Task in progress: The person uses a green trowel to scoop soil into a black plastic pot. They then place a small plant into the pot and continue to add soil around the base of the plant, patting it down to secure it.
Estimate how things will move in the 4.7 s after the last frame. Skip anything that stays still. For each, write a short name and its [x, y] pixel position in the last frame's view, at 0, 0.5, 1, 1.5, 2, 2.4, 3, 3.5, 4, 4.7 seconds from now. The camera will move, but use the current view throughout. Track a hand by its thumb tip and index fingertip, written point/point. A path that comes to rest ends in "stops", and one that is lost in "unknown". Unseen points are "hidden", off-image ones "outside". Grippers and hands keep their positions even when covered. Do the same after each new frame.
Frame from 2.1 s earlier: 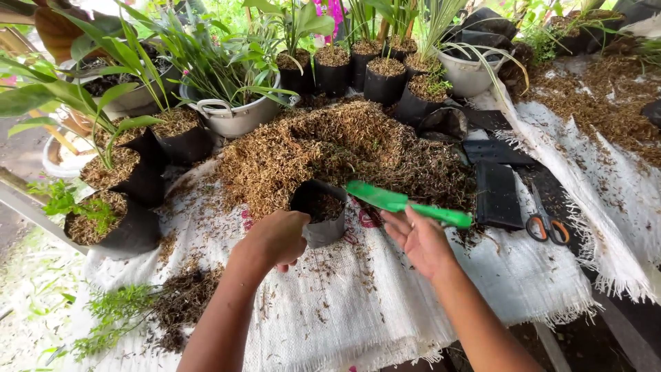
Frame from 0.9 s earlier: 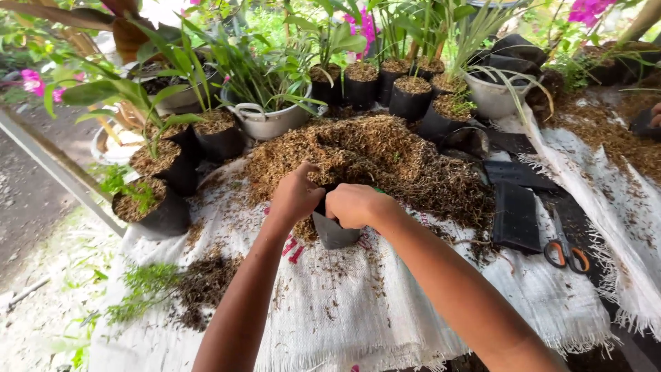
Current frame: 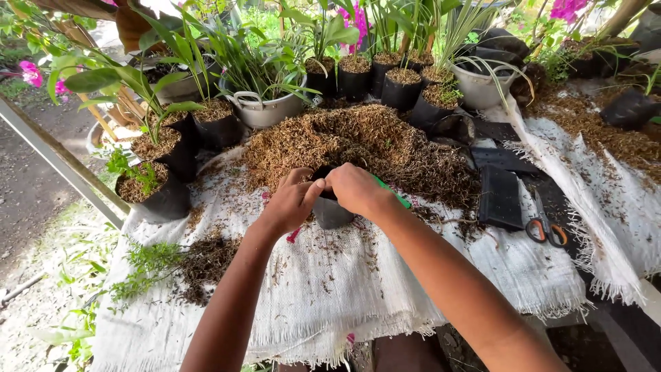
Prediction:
bunch of small long-leaved seedlings: hidden hidden hidden hidden hidden hidden hidden [261, 65] [290, 22] [340, 42]
left hand: [325, 181]/[323, 195] [321, 212]/[323, 208] [322, 206]/[326, 206] [324, 197]/[323, 199] [271, 129]/[274, 134] [257, 109]/[257, 96] [267, 125]/[268, 107] [267, 96]/[268, 100] [268, 90]/[263, 101] [323, 107]/[325, 99]
right hand: [336, 186]/[335, 193] [330, 186]/[325, 196] [330, 189]/[331, 200] [336, 188]/[328, 195] [301, 122]/[302, 131] [245, 77]/[239, 77] [252, 93]/[245, 90] [257, 84]/[259, 84] [281, 26]/[278, 20] [327, 81]/[317, 57]

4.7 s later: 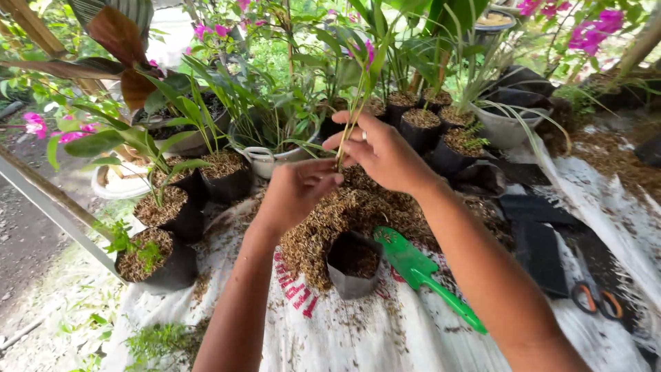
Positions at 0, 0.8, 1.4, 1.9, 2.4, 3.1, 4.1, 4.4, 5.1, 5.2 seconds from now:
bunch of small long-leaved seedlings: [356, 103] [371, 136] [371, 138] [368, 152] [368, 155] [362, 155] [338, 137] [338, 139] [329, 140] [334, 138]
left hand: [338, 175]/[339, 163] [349, 181]/[346, 173] [364, 187]/[362, 181] [348, 181]/[346, 178] [353, 189]/[352, 185] [356, 191]/[359, 187] [344, 180]/[346, 181] [344, 181]/[345, 179] [335, 178]/[336, 173] [329, 176]/[331, 170]
right hand: [343, 147]/[330, 121] [373, 167]/[371, 161] [377, 159]/[377, 148] [403, 148]/[404, 141] [403, 158]/[406, 153] [374, 173]/[375, 166] [356, 190]/[346, 171] [349, 193]/[345, 183] [352, 196]/[344, 182] [358, 193]/[351, 179]

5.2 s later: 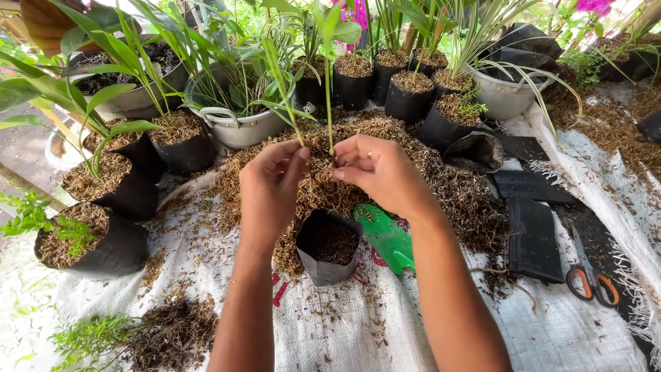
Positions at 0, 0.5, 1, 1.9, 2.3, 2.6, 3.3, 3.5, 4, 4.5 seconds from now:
bunch of small long-leaved seedlings: [313, 101] [318, 102] [289, 103] [302, 98] [310, 96] [319, 98] [277, 103] [234, 109] [188, 122] [202, 123]
left hand: [305, 150]/[308, 143] [328, 164]/[334, 157] [321, 158]/[324, 151] [319, 154]/[318, 151] [322, 154]/[321, 150] [332, 163]/[327, 150] [320, 165]/[320, 161] [302, 155]/[303, 153] [282, 136]/[283, 143] [289, 138]/[290, 142]
right hand: [341, 173]/[333, 155] [340, 180]/[331, 165] [337, 172]/[332, 161] [320, 180]/[321, 167] [322, 178]/[320, 165] [323, 176]/[335, 147] [320, 177]/[329, 157] [332, 156]/[331, 148] [318, 176]/[311, 168] [349, 172]/[347, 167]

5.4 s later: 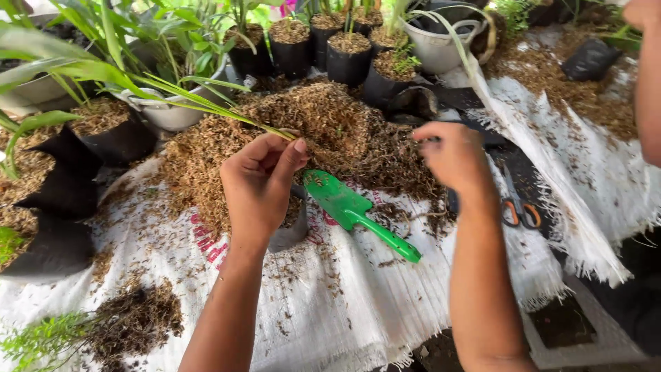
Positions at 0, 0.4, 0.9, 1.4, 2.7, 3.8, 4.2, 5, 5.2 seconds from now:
bunch of small long-leaved seedlings: [196, 101] [307, 103] [276, 141] [286, 170] [231, 104] [241, 127] [224, 137] [249, 124] [212, 113]
orange and black scissors: [516, 203] [516, 200] [490, 209] [415, 235] [500, 198] [503, 216] stops
left hand: [301, 142]/[301, 150] [376, 169]/[378, 174] [367, 151]/[362, 159] [393, 178]/[386, 180] [293, 177]/[283, 192] [279, 204]/[275, 193] [269, 195]/[268, 190] [260, 174]/[259, 169] [238, 168]/[241, 163]
right hand: [430, 149]/[414, 140] [513, 213]/[522, 202] [474, 243]/[478, 200] [404, 247]/[393, 223] [503, 203]/[502, 193] [281, 209]/[271, 204] [280, 208]/[277, 204] [273, 213]/[270, 206] [311, 196]/[314, 183]

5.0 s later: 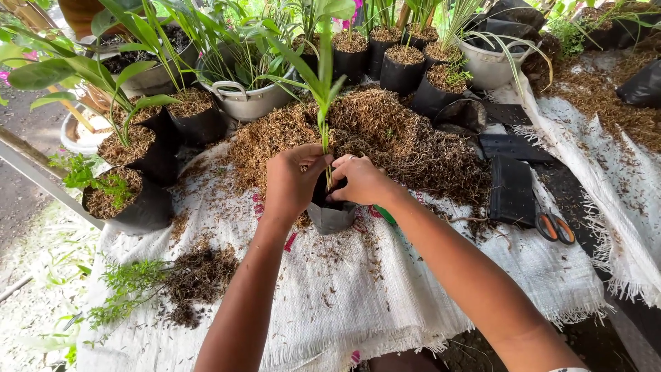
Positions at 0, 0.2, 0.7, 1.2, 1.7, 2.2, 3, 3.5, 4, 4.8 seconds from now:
green trowel: [385, 214] [385, 214] [411, 217] [389, 181] [417, 167] [405, 154] [370, 155] [371, 155] [367, 157] [363, 167]
bunch of small long-leaved seedlings: [323, 116] [301, 103] [299, 105] [304, 112] [300, 111] [311, 113] [325, 116] [325, 114] [326, 113] [337, 116]
left hand: [330, 158]/[329, 154] [314, 150]/[316, 147] [316, 147]/[317, 143] [321, 155]/[322, 150] [317, 156]/[319, 150] [321, 160]/[322, 154] [329, 161]/[329, 153] [326, 164]/[327, 154] [329, 165]/[330, 156] [333, 175]/[335, 164]
right hand: [331, 196]/[328, 190] [370, 183]/[372, 173] [448, 238]/[438, 223] [399, 185]/[405, 177] [400, 168]/[411, 165] [382, 169]/[386, 164] [361, 168]/[357, 167] [363, 167]/[360, 166] [361, 171]/[360, 169] [357, 177]/[358, 177]

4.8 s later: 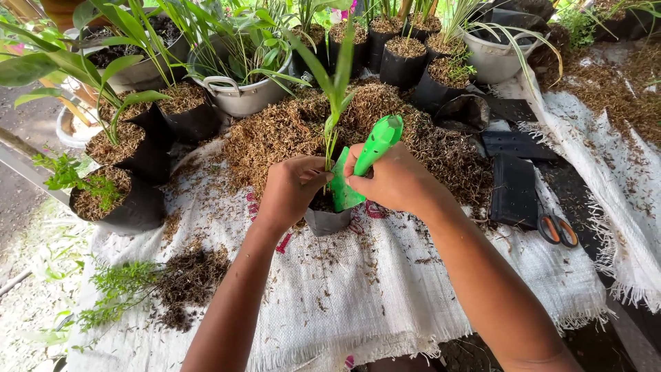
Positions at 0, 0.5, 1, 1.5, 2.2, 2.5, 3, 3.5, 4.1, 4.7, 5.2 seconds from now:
green trowel: [362, 165] [429, 147] [413, 184] [403, 175] [409, 158] [386, 166] [381, 160] [379, 153] [379, 137] [416, 169] [382, 155]
bunch of small long-leaved seedlings: [334, 114] [313, 126] [321, 113] [312, 118] [323, 122] [319, 120] [316, 123] [326, 125] [327, 125] [315, 123] [315, 121]
left hand: [328, 175]/[331, 164] [320, 178]/[320, 171] [328, 174]/[326, 165] [324, 173]/[323, 167] [328, 178]/[325, 171] [328, 178]/[327, 174] [323, 173]/[321, 173] [328, 172]/[325, 170] [327, 177]/[324, 175] stops
right hand: [353, 179]/[354, 179] [406, 154]/[408, 149] [400, 187]/[407, 180] [387, 176]/[400, 171] [392, 164]/[409, 152] [372, 171]/[379, 160] [367, 166]/[375, 155] [369, 164]/[374, 150] [366, 147]/[370, 130] [408, 173]/[418, 166] [373, 155]/[383, 153]

